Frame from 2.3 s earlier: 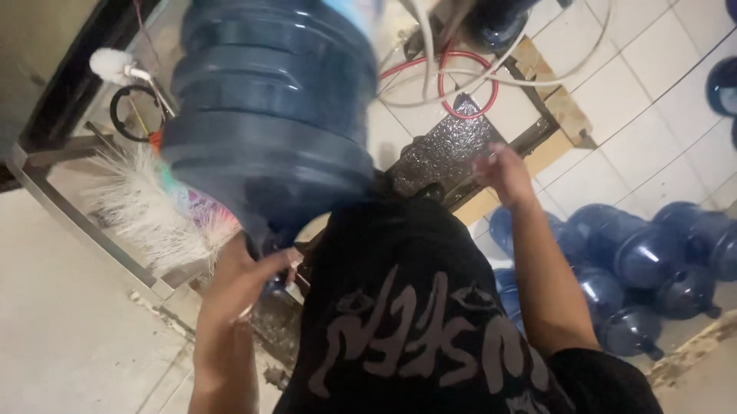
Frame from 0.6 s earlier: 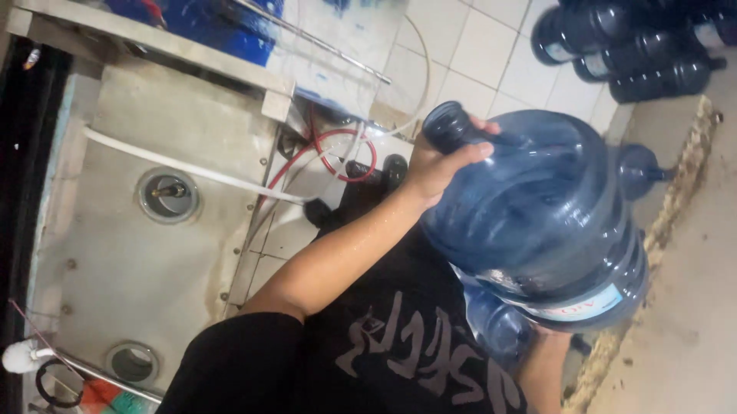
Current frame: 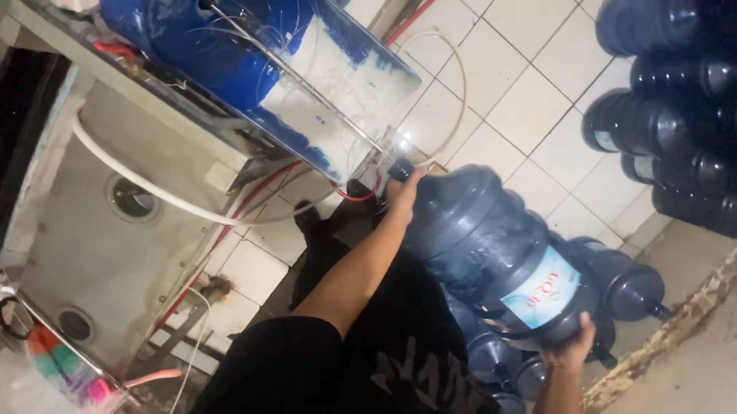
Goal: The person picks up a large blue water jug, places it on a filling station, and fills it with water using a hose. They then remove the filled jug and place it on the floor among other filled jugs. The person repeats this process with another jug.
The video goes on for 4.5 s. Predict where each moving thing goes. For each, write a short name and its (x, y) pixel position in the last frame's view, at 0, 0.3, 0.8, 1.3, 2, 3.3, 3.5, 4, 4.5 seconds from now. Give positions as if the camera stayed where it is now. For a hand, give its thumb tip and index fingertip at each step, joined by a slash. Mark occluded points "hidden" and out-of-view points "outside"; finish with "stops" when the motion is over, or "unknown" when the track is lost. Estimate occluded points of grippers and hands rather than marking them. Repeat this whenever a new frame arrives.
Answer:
large blue water jug: (497, 255) (483, 231) (456, 196) (414, 135) (363, 98) (370, 98) (363, 96) (371, 99) (364, 107)
left hand: (423, 168)/(417, 169) (410, 156)/(404, 158) (378, 117)/(372, 115) (360, 82)/(327, 78) outside outside outside outside outside
right hand: (586, 314)/(569, 286) (561, 278)/(544, 258) (538, 236)/(519, 218) (503, 160)/(484, 148) (441, 119)/(430, 111) (400, 165)/(381, 178) (449, 139)/(438, 131) (419, 174)/(405, 174) (445, 113)/(425, 115)

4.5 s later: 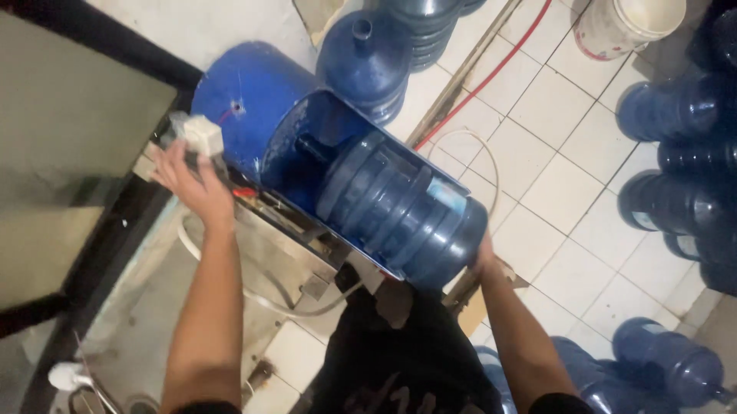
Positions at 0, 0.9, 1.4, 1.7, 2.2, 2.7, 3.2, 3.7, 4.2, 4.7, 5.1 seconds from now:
large blue water jug: (400, 209) (389, 213) (382, 229) (377, 237) (384, 221) (386, 198) (388, 202) (386, 200) (391, 190) (391, 181) (382, 188)
left hand: (206, 154)/(190, 139) (410, 194)/(403, 170) (407, 209)/(396, 181) (392, 241)/(379, 212) (395, 221)/(382, 192) (404, 221)/(380, 185) (391, 232)/(372, 206) (398, 239)/(378, 203) (365, 208)/(343, 172) (238, 78)/(179, 86) (271, 72)/(208, 53)
right hand: (478, 215)/(458, 214) (463, 192)/(452, 203) (431, 257)/(475, 246) (428, 263)/(472, 250) (435, 241)/(475, 226) (473, 178)/(450, 193) (433, 238)/(479, 215) (450, 244)/(476, 218) (440, 241)/(417, 261) (472, 177)/(471, 185) (481, 185)/(460, 190)

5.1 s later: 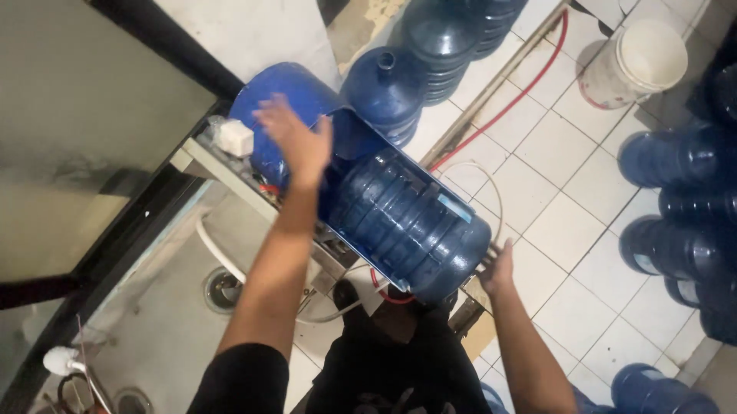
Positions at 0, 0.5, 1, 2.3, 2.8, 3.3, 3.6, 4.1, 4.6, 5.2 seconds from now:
large blue water jug: (409, 228) (439, 265) outside (724, 386) (706, 345) outside outside (191, 297) (206, 276) (149, 406)
left hand: (324, 116)/(272, 97) (415, 208)/(378, 193) (523, 323)/(483, 296) (603, 278)/(632, 283) (590, 264)/(613, 266) (533, 288)/(529, 266) outside/(280, 399) (152, 336)/(164, 303) (209, 307)/(227, 284) (140, 410)/(83, 396)
right hand: (507, 237)/(484, 238) (489, 271)/(469, 265) outside outside outside outside outside/(632, 387) (235, 306)/(194, 250) (203, 330)/(206, 276) (330, 292)/(328, 278)

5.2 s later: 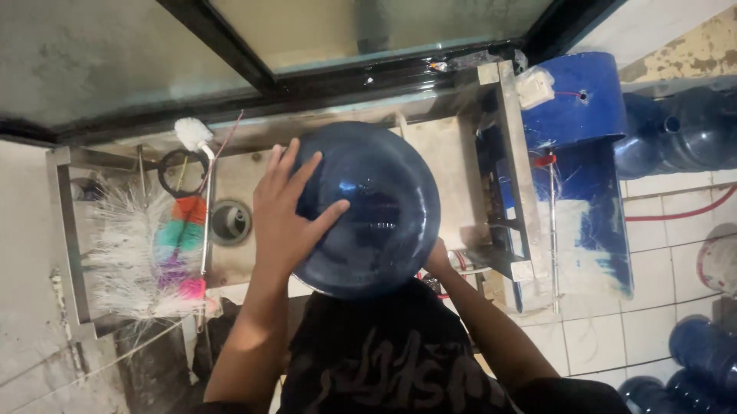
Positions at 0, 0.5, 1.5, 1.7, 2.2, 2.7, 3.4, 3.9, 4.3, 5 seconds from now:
large blue water jug: (360, 209) (388, 183) (376, 180) (369, 184) (366, 197) (355, 212) (339, 253) (338, 250) (345, 242) (344, 244)
red valve handle: (544, 160) (544, 160) (533, 154) (520, 157) (520, 193) (466, 245) stops
left hand: (347, 206)/(319, 156) (390, 194)/(374, 117) (371, 193)/(356, 117) (365, 199)/(346, 124) (363, 206)/(345, 135) (353, 219)/(348, 140) (421, 270)/(425, 238) (365, 320)/(366, 257) (396, 191)/(369, 141) (376, 340)/(402, 306)
right hand: (414, 238)/(417, 226) (439, 206)/(451, 192) (528, 134)/(525, 151) (522, 147)/(518, 156) (520, 181)/(516, 179) (407, 190)/(423, 153) (409, 180)/(420, 160) (399, 238)/(419, 190) (330, 334)/(343, 290) (382, 211)/(381, 163)

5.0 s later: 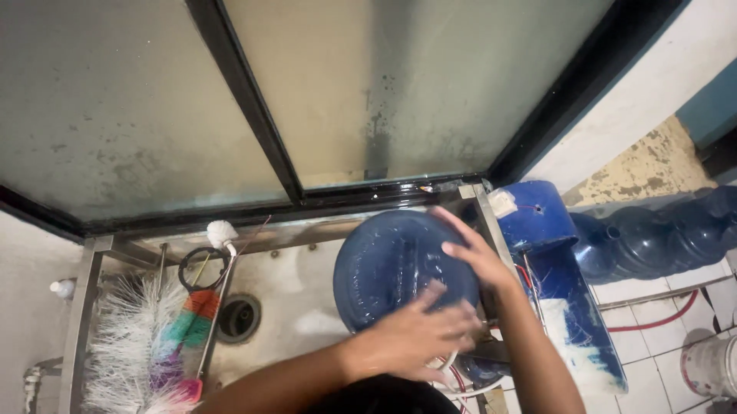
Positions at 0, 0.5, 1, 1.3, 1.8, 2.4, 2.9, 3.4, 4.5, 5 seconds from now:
large blue water jug: (405, 282) (398, 276) (404, 271) (400, 286) (410, 279) (420, 281) (397, 272) (421, 293) (417, 280) (400, 273)
left hand: (442, 381)/(465, 342) (460, 235)/(437, 217) (456, 379)/(447, 353) (416, 331)/(418, 262) (487, 309)/(481, 272) (404, 244)/(392, 201) (377, 340)/(379, 337) (439, 243)/(443, 211) (394, 309)/(344, 267) (458, 235)/(434, 216)
right hand: (441, 250)/(435, 212) (410, 363)/(422, 318) (438, 236)/(444, 191) (453, 270)/(455, 234) (384, 352)/(384, 313) (463, 308)/(466, 271) (354, 326)/(345, 248) (396, 386)/(378, 353) (399, 210)/(394, 190) (376, 391)/(381, 330)

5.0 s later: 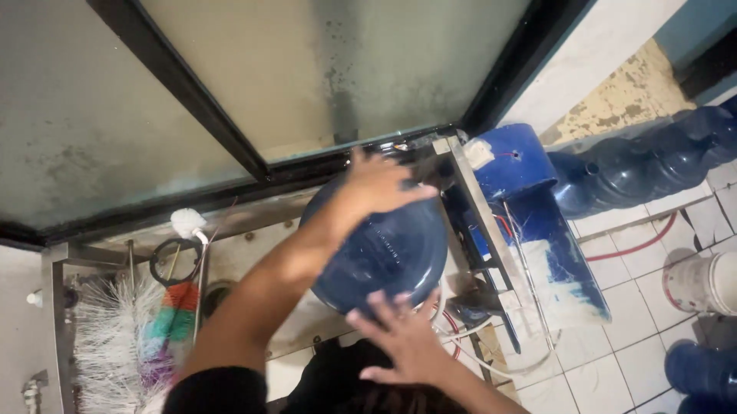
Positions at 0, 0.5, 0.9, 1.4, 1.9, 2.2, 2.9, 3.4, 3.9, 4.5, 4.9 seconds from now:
large blue water jug: (373, 244) (382, 267) (377, 243) (360, 245) (373, 258) (361, 256) (369, 257) (364, 261) (375, 259) (377, 335) outside
red valve handle: (504, 225) (504, 225) (504, 225) (504, 225) (504, 225) (493, 213) (493, 210) (486, 207) (493, 224) (493, 224) hidden
left hand: (429, 196)/(404, 181) (430, 358)/(432, 341) (470, 302)/(448, 285) (340, 138)/(318, 153) (321, 269)/(300, 231) (305, 264)/(292, 232) (310, 264)/(296, 232) (306, 267)/(295, 233) (290, 274)/(309, 248) (257, 309)/(306, 286) outside/(453, 381)
right hand: (362, 364)/(358, 305) (407, 223)/(413, 185) (458, 202)/(436, 188) (416, 270)/(426, 234) (416, 167)/(416, 159) (486, 204)/(506, 199) (494, 208)/(497, 206) (475, 205)/(486, 193) (455, 261)/(424, 248) outside/(467, 348) outside

